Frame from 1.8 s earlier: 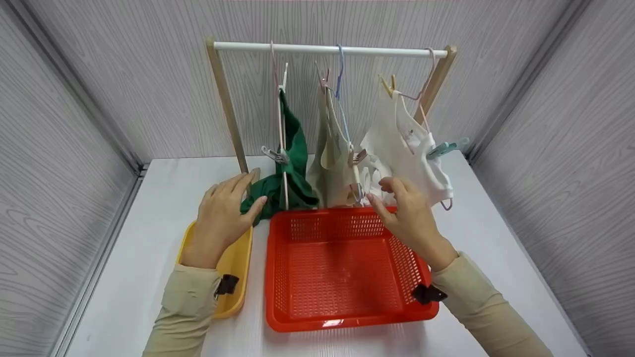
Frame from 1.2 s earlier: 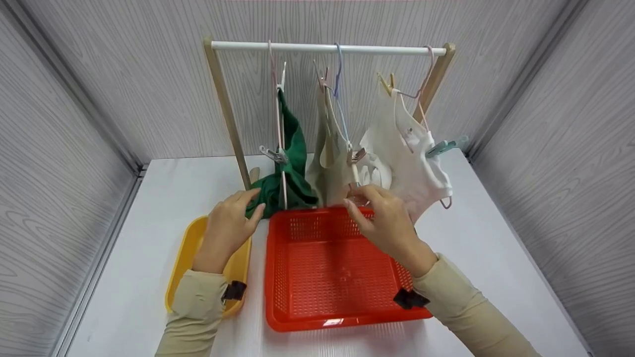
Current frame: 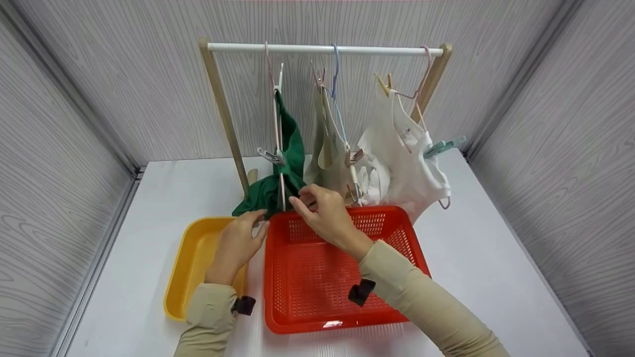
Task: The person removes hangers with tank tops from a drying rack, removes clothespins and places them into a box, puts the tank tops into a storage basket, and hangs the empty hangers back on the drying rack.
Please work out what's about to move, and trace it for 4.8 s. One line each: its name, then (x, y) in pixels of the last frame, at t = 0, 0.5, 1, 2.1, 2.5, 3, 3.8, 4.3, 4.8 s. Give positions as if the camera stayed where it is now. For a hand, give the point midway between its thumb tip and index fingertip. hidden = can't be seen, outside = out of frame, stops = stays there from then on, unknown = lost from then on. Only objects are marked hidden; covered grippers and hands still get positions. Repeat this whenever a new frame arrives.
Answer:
pink wire hanger: (275, 104) (275, 104) (276, 105) (278, 100) (278, 98) (278, 99) (286, 91) stops
white clothespin: (280, 79) (280, 79) (272, 79) (260, 82) (252, 86) (251, 88) (253, 77) stops
gray clothespin: (270, 156) (270, 156) (282, 155) (303, 151) (316, 148) (317, 147) (326, 144) (331, 148) (333, 152)
left hand: (264, 214) (264, 215) (265, 216) (266, 216) (265, 216) (265, 216) (270, 216) (276, 212) (283, 202)
right hand: (291, 194) (281, 185) (292, 179) (303, 158) (311, 155) (313, 155) (321, 155) (326, 159) (325, 163)

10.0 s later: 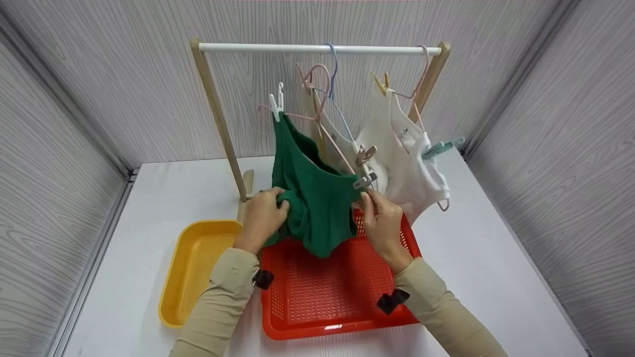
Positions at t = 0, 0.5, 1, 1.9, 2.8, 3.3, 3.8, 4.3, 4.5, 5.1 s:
green tank top: (313, 201) (319, 206) (308, 215) (308, 217) (320, 221) (320, 227) (324, 235) (333, 242) (335, 245) (333, 256)
pink wire hanger: (319, 121) (317, 125) (318, 128) (315, 134) (318, 146) (326, 149) (335, 159) (349, 167) (352, 171) (340, 191)
white clothespin: (277, 104) (275, 109) (274, 113) (269, 119) (263, 136) (267, 143) (269, 156) (281, 169) (283, 176) (272, 202)
gray clothespin: (365, 180) (366, 183) (365, 185) (369, 190) (382, 191) (397, 193) (411, 196) (427, 201) (430, 205) (420, 214)
left hand: (283, 192) (313, 210) (279, 211) (269, 224) (318, 250) (307, 248) (289, 230) (272, 218) (264, 211) (262, 195)
right hand: (358, 188) (360, 190) (359, 193) (364, 195) (377, 197) (389, 201) (402, 205) (416, 209) (419, 212) (411, 222)

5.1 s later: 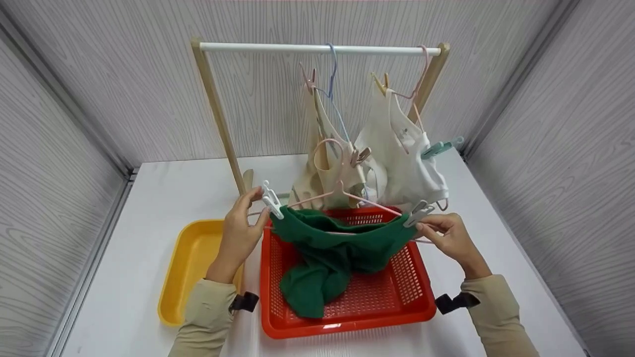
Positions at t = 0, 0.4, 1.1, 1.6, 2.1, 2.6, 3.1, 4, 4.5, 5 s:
pink wire hanger: (339, 190) (339, 194) (347, 195) stops
white clothespin: (272, 201) (271, 205) (274, 206) (272, 207) (271, 210) (251, 200) (245, 197) (226, 211) (224, 223) (222, 241)
left hand: (262, 194) (262, 193) (264, 195) (266, 199) (264, 202) (242, 194) (237, 192) (223, 207) (222, 216) (219, 232)

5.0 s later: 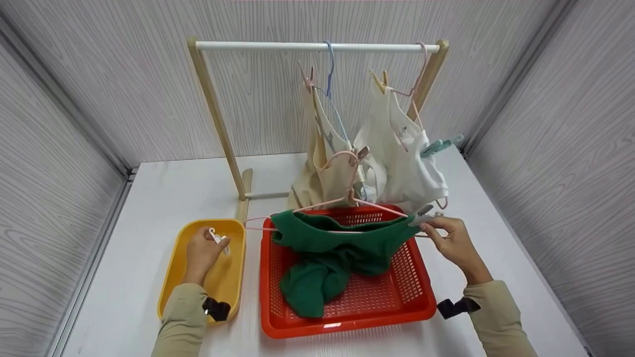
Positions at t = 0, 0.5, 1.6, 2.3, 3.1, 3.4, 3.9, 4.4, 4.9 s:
green tank top: (334, 255) (334, 255) (335, 255) (334, 254) (334, 255) (340, 255) (313, 244) (321, 248) (322, 250)
white clothespin: (220, 241) (220, 260) (223, 268) stops
left hand: (218, 232) (217, 246) (221, 232) (234, 207) (298, 213) (335, 221) (380, 228) (405, 218) (418, 212)

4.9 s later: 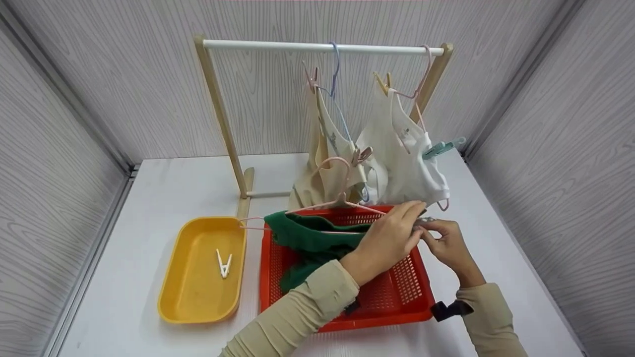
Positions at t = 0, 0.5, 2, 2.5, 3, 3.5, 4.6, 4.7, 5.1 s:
green tank top: (322, 249) (321, 249) (320, 248) (320, 247) (317, 242) (311, 238) (335, 251) stops
gray clothespin: (424, 218) (424, 222) (420, 231) (410, 236) (386, 240) (358, 243) (299, 236) (295, 236) (274, 235)
left hand: (420, 213) (420, 211) (423, 222) (413, 230) (390, 232) (362, 233) (300, 229) (294, 229) (272, 227)

